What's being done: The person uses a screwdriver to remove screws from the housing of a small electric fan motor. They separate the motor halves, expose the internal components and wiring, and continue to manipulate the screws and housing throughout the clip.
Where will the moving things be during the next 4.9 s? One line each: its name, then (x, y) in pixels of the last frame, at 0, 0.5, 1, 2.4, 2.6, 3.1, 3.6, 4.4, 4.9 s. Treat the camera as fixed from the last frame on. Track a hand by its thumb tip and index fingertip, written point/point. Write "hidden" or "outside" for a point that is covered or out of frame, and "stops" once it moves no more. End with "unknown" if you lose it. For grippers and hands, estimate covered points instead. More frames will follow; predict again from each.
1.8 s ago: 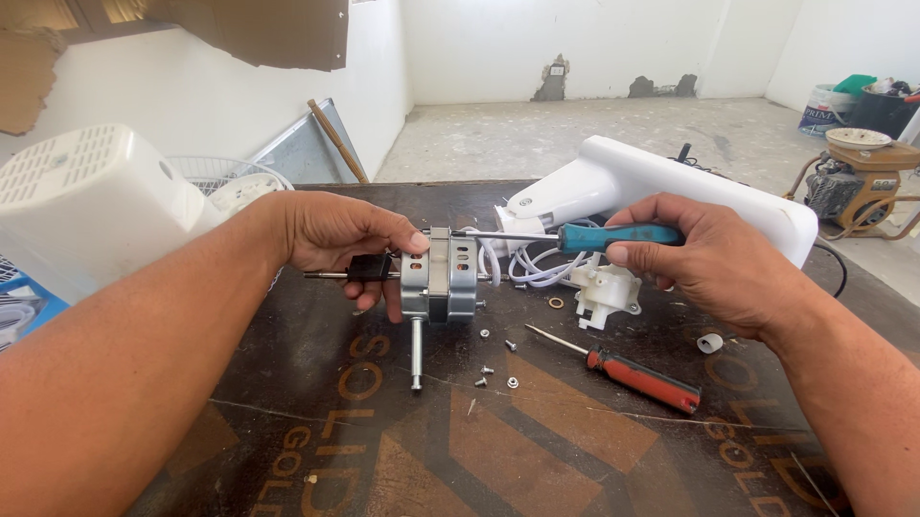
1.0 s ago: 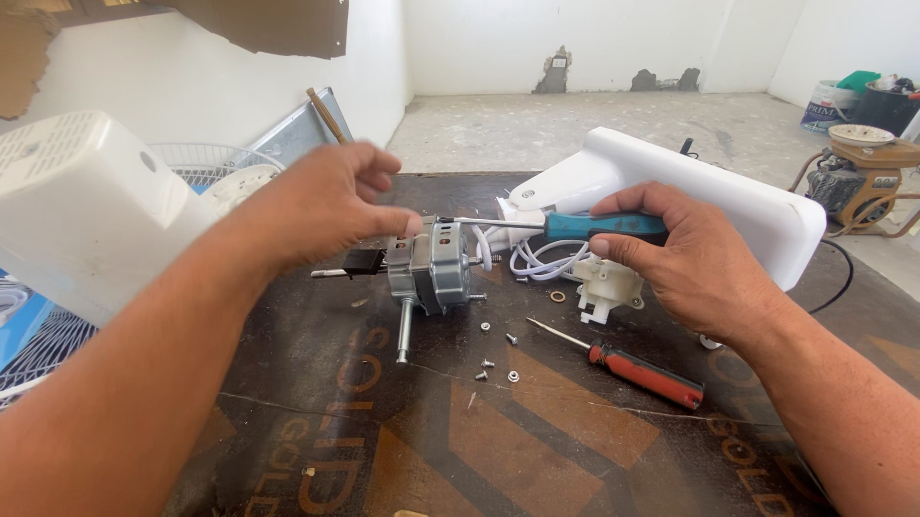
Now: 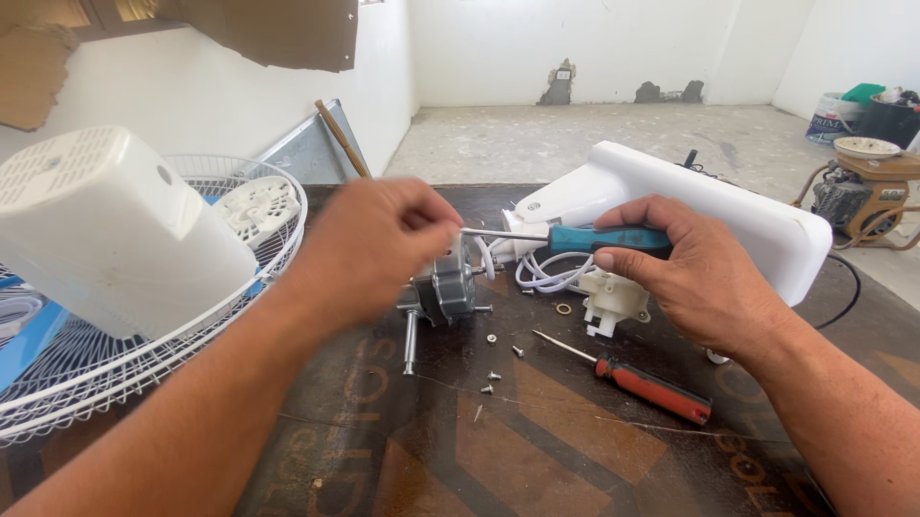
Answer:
teal-handled screwdriver: (568, 238) (560, 220) (563, 220) (560, 216) (563, 212) (561, 206) (555, 209) stops
silver fan motor: (441, 287) (427, 278) stops
left hand: (453, 239)/(453, 244) (412, 226)/(411, 233) stops
right hand: (592, 258)/(603, 243) (595, 231)/(600, 217) (593, 230)/(600, 216) (641, 183)/(631, 204) (640, 199)/(629, 205) (643, 166)/(616, 191) (641, 184)/(617, 183) (626, 207)/(610, 174) (617, 212)/(607, 165)

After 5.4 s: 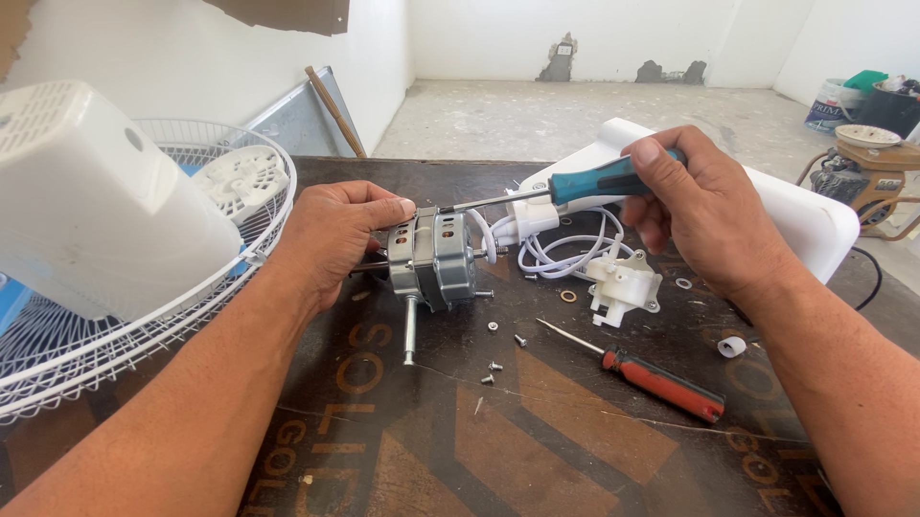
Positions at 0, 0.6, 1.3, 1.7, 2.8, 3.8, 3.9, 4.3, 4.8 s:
right hand: (644, 151)/(633, 173) (639, 176)/(636, 158) (640, 199)/(629, 146) (648, 156)/(627, 174) (643, 163)/(631, 170) (635, 200)/(630, 147) (646, 173)/(634, 161) (633, 193)/(629, 147) (651, 154)/(640, 184)

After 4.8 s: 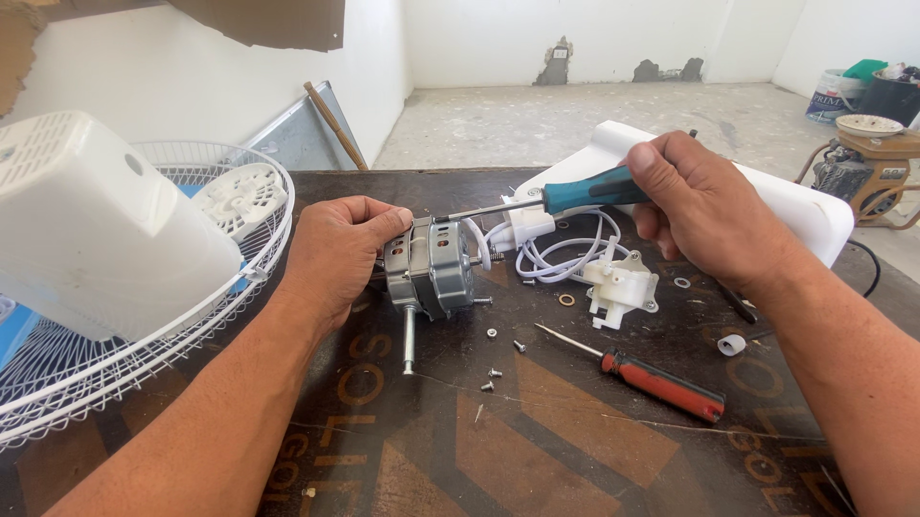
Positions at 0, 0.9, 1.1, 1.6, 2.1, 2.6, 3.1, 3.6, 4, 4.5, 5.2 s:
left hand: (406, 214)/(408, 227) (406, 215)/(408, 228) (406, 215)/(408, 228) (407, 215)/(409, 228) (406, 214)/(408, 227) (406, 215)/(408, 227) (407, 215)/(409, 228) (405, 217)/(410, 227) (402, 217)/(411, 224) (402, 220)/(407, 225) (452, 265)/(419, 222)
right hand: (640, 158)/(632, 187) (639, 192)/(627, 143) (626, 162)/(619, 181) (629, 169)/(624, 153) (626, 175)/(622, 152) (614, 182)/(614, 135) (611, 195)/(618, 143) (635, 195)/(623, 155) (628, 162)/(628, 173) (634, 154)/(614, 171) (642, 154)/(620, 182)

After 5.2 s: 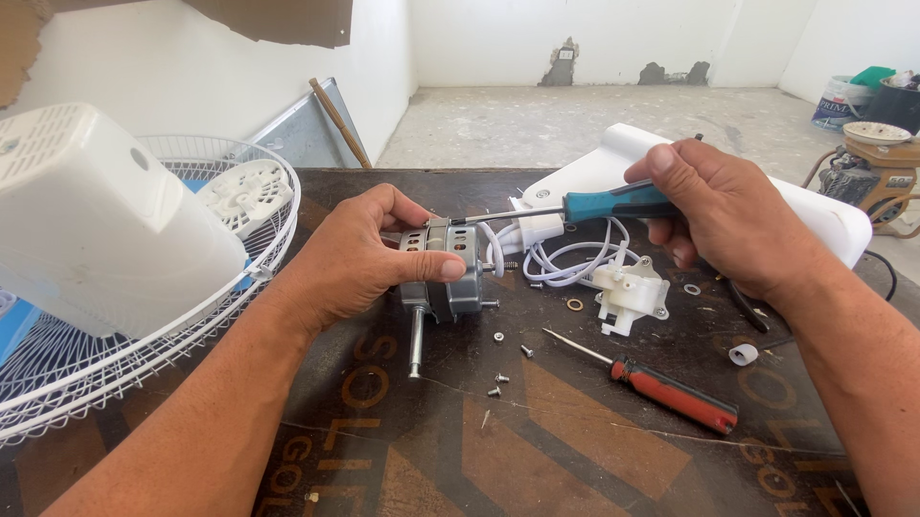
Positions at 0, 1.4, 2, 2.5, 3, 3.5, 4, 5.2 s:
teal-handled screwdriver: (578, 207) (580, 207) (583, 213) (581, 214) (583, 221) (581, 219) (584, 223) (600, 220)
left hand: (459, 267)/(425, 222) (454, 260)/(432, 223) (452, 255)/(440, 226) (447, 249)/(438, 224) (452, 256)/(440, 225) (455, 250)/(439, 225) (464, 261)/(439, 220) (446, 278)/(438, 260)
right hand: (655, 158)/(630, 186) (630, 197)/(636, 208) (639, 189)/(641, 231) (611, 219)/(631, 227) (622, 204)/(633, 223) (602, 233)/(624, 231) (603, 222)/(628, 239) (615, 220)/(637, 234)

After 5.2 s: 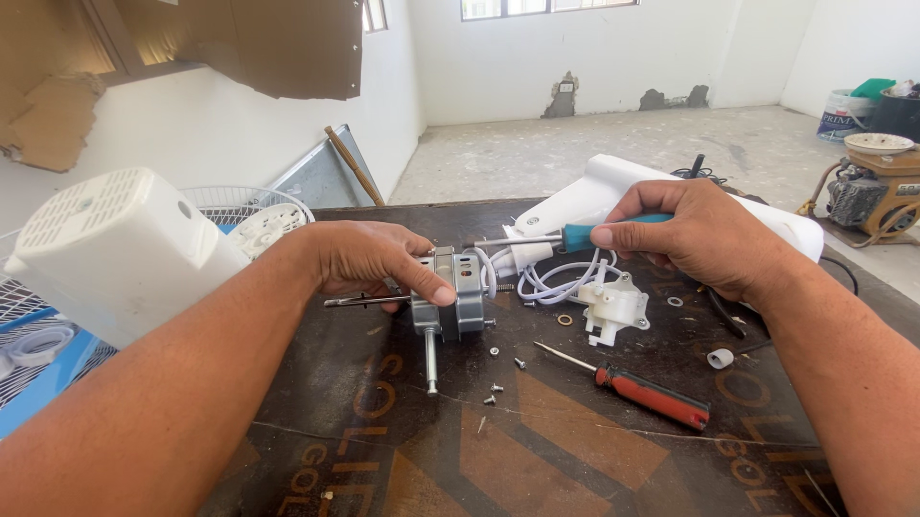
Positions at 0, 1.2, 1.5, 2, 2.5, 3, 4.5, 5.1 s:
teal-handled screwdriver: (578, 237) (577, 175) (551, 185) (538, 202) (537, 208) (535, 210) (546, 207) (550, 202)
silver fan motor: (447, 292) (436, 244) (448, 264) (451, 304) (438, 316) (423, 322) (421, 295) (421, 295)
left hand: (444, 294)/(440, 280) (447, 303)/(420, 197) (451, 314)/(457, 205) (434, 343)/(482, 259) (438, 372)/(453, 254) (425, 386)/(426, 260) (484, 338)/(463, 351) (500, 359)/(482, 362)
right hand: (589, 236)/(612, 247) (626, 175)/(601, 192) (598, 186)/(580, 206) (582, 200)/(566, 224) (582, 206)/(569, 226) (577, 210)/(568, 229) (590, 197)/(581, 222) (593, 195)/(584, 216)

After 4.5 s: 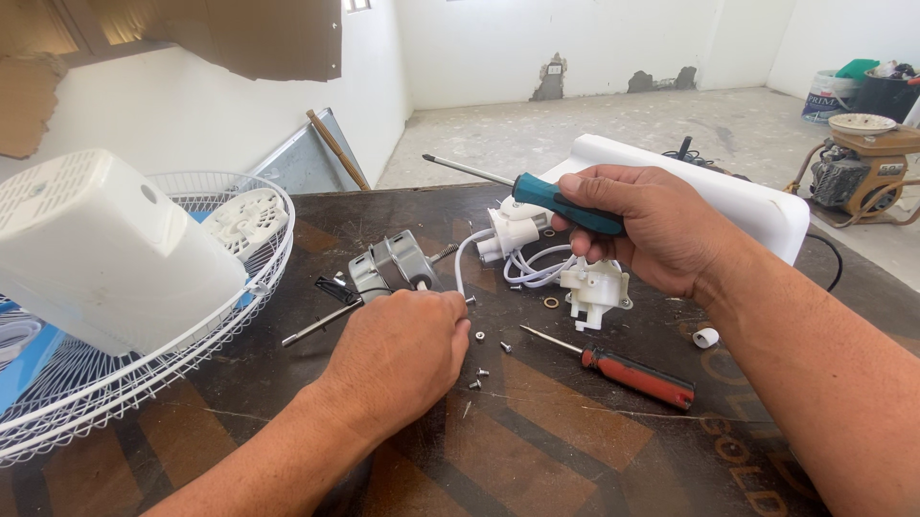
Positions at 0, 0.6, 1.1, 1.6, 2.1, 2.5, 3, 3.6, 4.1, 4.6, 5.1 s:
teal-handled screwdriver: (528, 188) (532, 183) (555, 184) (552, 187) (558, 151) (602, 228) (489, 257) (458, 261) (492, 232) (552, 222) (629, 303)
silver fan motor: (394, 270) (394, 270) (394, 270) (394, 270) (394, 270) (394, 270) (394, 270) (400, 286) (409, 279) (380, 210) (384, 205)
left hand: (466, 321)/(445, 335) (482, 342)/(465, 346) (389, 272)/(379, 281) (344, 267)/(334, 282) (405, 280)/(389, 279) (369, 275)/(370, 275) (353, 311)/(318, 284) (349, 293)/(341, 341) (383, 294)/(378, 325) (357, 222)/(349, 253) (354, 218)/(347, 249)
right hand: (572, 177)/(564, 204) (575, 175)/(566, 197) (591, 195)/(576, 193) (594, 191)/(582, 194) (604, 171)/(579, 168) (619, 258)/(613, 246) (457, 297)/(483, 298) (434, 292)/(456, 313) (477, 252)/(494, 282) (535, 232)/(550, 267) (636, 328)/(648, 329)

